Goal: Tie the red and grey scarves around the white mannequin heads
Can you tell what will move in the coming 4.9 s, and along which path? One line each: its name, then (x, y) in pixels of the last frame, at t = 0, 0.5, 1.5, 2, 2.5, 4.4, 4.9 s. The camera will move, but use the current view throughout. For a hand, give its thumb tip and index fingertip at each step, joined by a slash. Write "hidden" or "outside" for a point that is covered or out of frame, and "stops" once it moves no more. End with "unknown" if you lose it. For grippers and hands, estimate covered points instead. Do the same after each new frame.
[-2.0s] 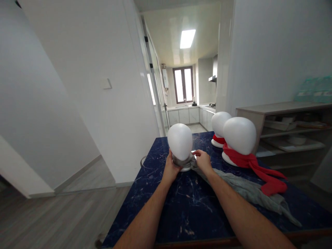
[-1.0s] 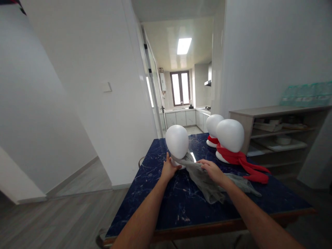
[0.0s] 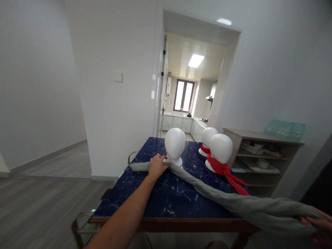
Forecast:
white mannequin head: (175, 145) (175, 145) (175, 146) (174, 146) (163, 135) (150, 135) (150, 135)
white mannequin head: (220, 151) (220, 151) (220, 151) (220, 151) (220, 151) (220, 151) (201, 148)
coral red scarf: (227, 174) (227, 174) (227, 174) (227, 174) (227, 174) (221, 168) (203, 168)
left hand: (166, 165)/(166, 159) (162, 162)/(164, 159) (169, 166)/(167, 156) (176, 164)/(169, 154) (164, 148)/(157, 142) (165, 160)/(165, 161) (168, 164)/(168, 161)

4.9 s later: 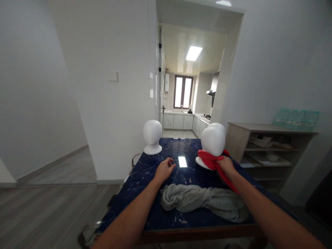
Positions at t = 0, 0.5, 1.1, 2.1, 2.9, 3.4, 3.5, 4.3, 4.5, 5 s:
white mannequin head: (208, 147) (187, 146) (186, 147) (186, 147) (186, 147) (186, 147) (186, 147) (163, 144) (148, 146) (145, 147)
coral red scarf: (213, 168) (191, 169) (199, 173) (253, 182) (215, 189) (207, 190) stops
left hand: (175, 165)/(174, 162) (179, 176)/(178, 160) (178, 174)/(178, 160) (165, 162)/(167, 159) (171, 169)/(176, 168) (176, 168)/(170, 157) (181, 169)/(172, 155) (169, 158)/(161, 150) (155, 160)/(148, 152) (153, 160)/(144, 151)

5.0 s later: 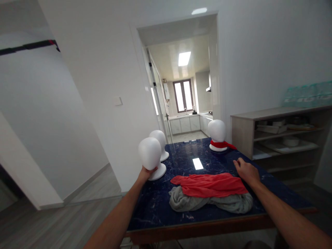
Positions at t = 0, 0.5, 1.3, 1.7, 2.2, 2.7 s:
left hand: (159, 166)/(151, 159) (159, 183)/(154, 183) (182, 163)/(184, 173) stops
right hand: (234, 161)/(237, 165) (234, 161)/(237, 164) (232, 159)/(234, 158) (223, 147)/(228, 142) (225, 147)/(224, 143) (223, 146)/(223, 146)

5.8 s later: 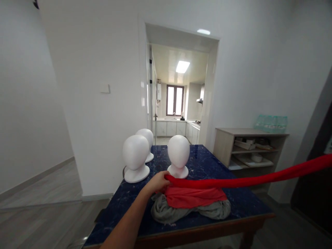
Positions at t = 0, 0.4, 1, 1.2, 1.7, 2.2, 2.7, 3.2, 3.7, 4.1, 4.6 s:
white mannequin head: (178, 154) (178, 154) (178, 154) (178, 154) (178, 154) (178, 153) (175, 146) (113, 181) (120, 179) stops
bright red scarf: (244, 182) (240, 186) (200, 186) (202, 189) (202, 190) stops
left hand: (169, 183)/(171, 180) (173, 183)/(179, 180) (173, 185)/(178, 184) (169, 181)/(174, 181) (169, 178)/(171, 179) (182, 171)/(173, 158) (180, 166)/(171, 153) (121, 203)/(115, 192) (128, 199)/(120, 188) (115, 208)/(101, 193) (183, 232)/(192, 200)

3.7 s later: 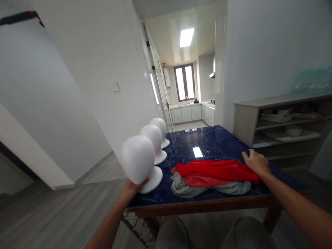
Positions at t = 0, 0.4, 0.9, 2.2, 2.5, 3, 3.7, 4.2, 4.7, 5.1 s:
grey scarf: (207, 189) (207, 189) (207, 189) (189, 140) (189, 140) (186, 140) (183, 149) stops
coral red scarf: (206, 181) (206, 181) (206, 181) (172, 157) (170, 158) (171, 152) (170, 157) stops
bright red scarf: (215, 170) (215, 170) (215, 170) (173, 143) (173, 143) (171, 142) (171, 145) stops
left hand: (149, 177)/(142, 169) (139, 183)/(128, 173) (198, 203)/(204, 177) (192, 152)/(188, 149) (193, 151)/(188, 149) (191, 144)/(187, 140) (205, 163)/(205, 158) (206, 165)/(201, 156) (205, 165)/(200, 157) unknown
right hand: (243, 152)/(250, 150) (243, 152)/(249, 150) (243, 152)/(249, 151) (242, 152)/(247, 151) (241, 153)/(247, 151) (241, 152)/(247, 151) (240, 153)/(245, 150) (203, 162)/(202, 154) stops

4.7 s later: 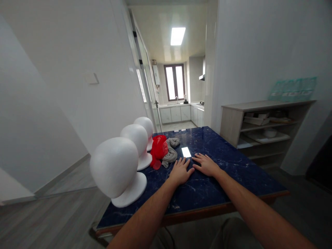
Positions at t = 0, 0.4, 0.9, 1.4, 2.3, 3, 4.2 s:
white mannequin head: (116, 169) (116, 169) (116, 169) (116, 169) (116, 169) (116, 170) (191, 141)
right hand: (193, 166)/(192, 158) (193, 165)/(192, 158) (193, 165)/(192, 158) (193, 164)/(192, 158) (200, 156)/(200, 157) (201, 156)/(201, 157) (203, 151)/(201, 155)

